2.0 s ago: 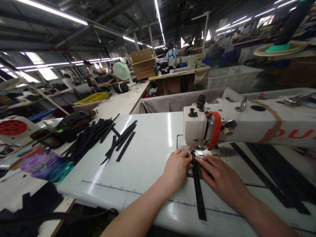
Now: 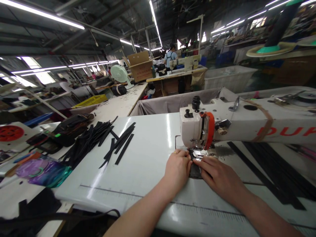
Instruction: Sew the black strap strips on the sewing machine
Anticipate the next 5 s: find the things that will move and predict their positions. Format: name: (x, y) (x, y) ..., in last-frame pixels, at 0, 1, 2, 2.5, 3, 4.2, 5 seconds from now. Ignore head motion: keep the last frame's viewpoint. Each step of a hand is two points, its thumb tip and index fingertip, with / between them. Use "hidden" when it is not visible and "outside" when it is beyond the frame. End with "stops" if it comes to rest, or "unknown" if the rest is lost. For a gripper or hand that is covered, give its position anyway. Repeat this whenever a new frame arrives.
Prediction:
black strap strip: (191, 153) (186, 151) (139, 147) stops
black strap strip: (255, 170) (246, 166) (195, 172) (194, 173) (195, 174) (191, 154) (191, 152)
left hand: (191, 160)/(192, 164) (191, 157)/(187, 149) (190, 162)/(192, 162) (192, 164)/(193, 168) (191, 163)/(193, 165) (192, 160)/(194, 160) (192, 159)/(193, 162)
right hand: (202, 167)/(194, 162) (237, 161)/(238, 164) (202, 170)/(191, 163) (200, 175)/(191, 168) (199, 171)/(191, 166) (204, 165)/(193, 159) (204, 166)/(193, 159)

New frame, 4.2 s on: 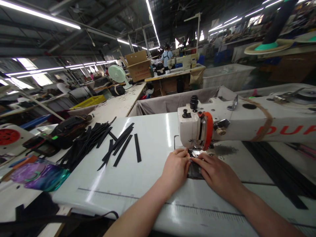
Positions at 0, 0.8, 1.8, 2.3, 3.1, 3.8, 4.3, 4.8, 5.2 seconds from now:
black strap strip: (191, 154) (190, 152) (185, 142) (183, 140) (179, 140) (184, 143) (185, 148) (183, 147) (170, 145)
left hand: (191, 161)/(193, 161) (191, 159)/(193, 162) (185, 154)/(190, 154) (185, 153)/(189, 154) (185, 153)/(189, 155) (186, 155)/(189, 156) (186, 154)/(189, 154) (186, 153)/(188, 151) (185, 150)/(185, 152)

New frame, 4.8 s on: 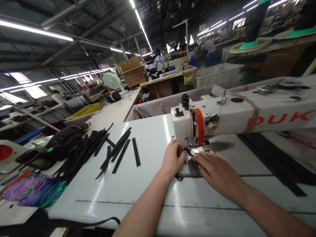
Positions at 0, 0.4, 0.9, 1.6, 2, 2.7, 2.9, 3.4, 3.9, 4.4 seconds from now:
black strap strip: (181, 146) (168, 146) (179, 182) (201, 186) (200, 187) (200, 185) (201, 186) (198, 180) (192, 164) (189, 152)
left hand: (184, 152)/(187, 149) (183, 149)/(184, 151) (181, 158)/(187, 160) (189, 168)/(190, 161) (192, 167)/(194, 160) (190, 167)/(192, 158) (190, 166)/(192, 159) (189, 163)/(192, 156) (188, 161)/(192, 158) (190, 162)/(193, 161)
right hand: (202, 164)/(192, 161) (202, 163)/(192, 159) (202, 164)/(190, 158) (203, 165)/(190, 159) (203, 166)/(192, 159) (204, 166)/(193, 160) (203, 166)/(192, 161) (205, 167)/(192, 161) (205, 170)/(194, 171) (203, 163)/(191, 158)

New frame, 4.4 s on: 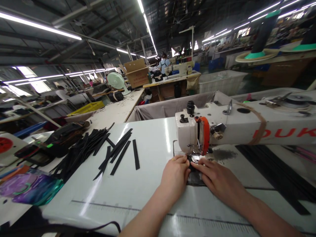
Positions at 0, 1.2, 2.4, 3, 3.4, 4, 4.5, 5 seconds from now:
black strap strip: (190, 159) (187, 161) (145, 154) stops
black strap strip: hidden hidden (195, 204) (197, 201) (197, 195) (198, 192) (194, 181) (190, 167)
left hand: (190, 169)/(193, 168) (191, 167)/(190, 162) (189, 165)/(189, 162) (189, 165)/(188, 166) (190, 164)/(191, 170) (191, 162)/(192, 170) (188, 162)/(193, 166) (189, 163)/(193, 169)
right hand: (204, 172)/(192, 165) (210, 171)/(199, 167) (202, 190)/(189, 187) (204, 186)/(189, 178) (203, 183)/(190, 175) (201, 180)/(189, 173) (203, 181)/(193, 181) (204, 176)/(193, 174)

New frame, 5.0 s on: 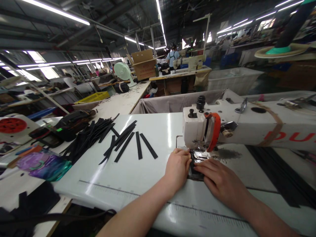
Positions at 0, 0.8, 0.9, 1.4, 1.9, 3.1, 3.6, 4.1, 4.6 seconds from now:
black strap strip: (192, 162) (192, 154) (192, 155) (191, 155) (185, 149) (195, 179) (196, 178) (194, 166) (192, 156)
left hand: (191, 158)/(194, 164) (193, 157)/(194, 164) (192, 156)/(193, 165) (191, 159)/(193, 163) (179, 147)/(182, 144) (193, 165)/(193, 167) (192, 163)/(193, 164) stops
right hand: (205, 172)/(195, 169) (205, 170)/(193, 162) (205, 170)/(193, 162) (205, 169)/(193, 163) (204, 170)/(193, 164) (201, 170)/(194, 166) (201, 170)/(193, 165) (206, 174)/(195, 173) (204, 170)/(195, 168)

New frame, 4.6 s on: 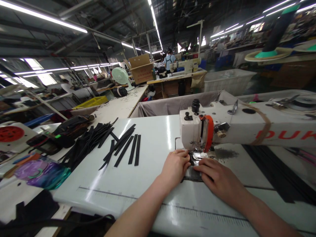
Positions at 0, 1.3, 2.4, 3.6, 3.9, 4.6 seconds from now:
black strap strip: (191, 157) (189, 154) (157, 142) (143, 146) stops
black strap strip: hidden hidden (272, 172) (198, 194) (198, 191) (199, 192)
left hand: (191, 162)/(192, 165) (190, 160)/(191, 161) (161, 145)/(160, 150) (191, 163)/(191, 166) stops
right hand: (203, 171)/(194, 169) (203, 170)/(193, 165) (260, 165)/(261, 168) (205, 181)/(190, 173) stops

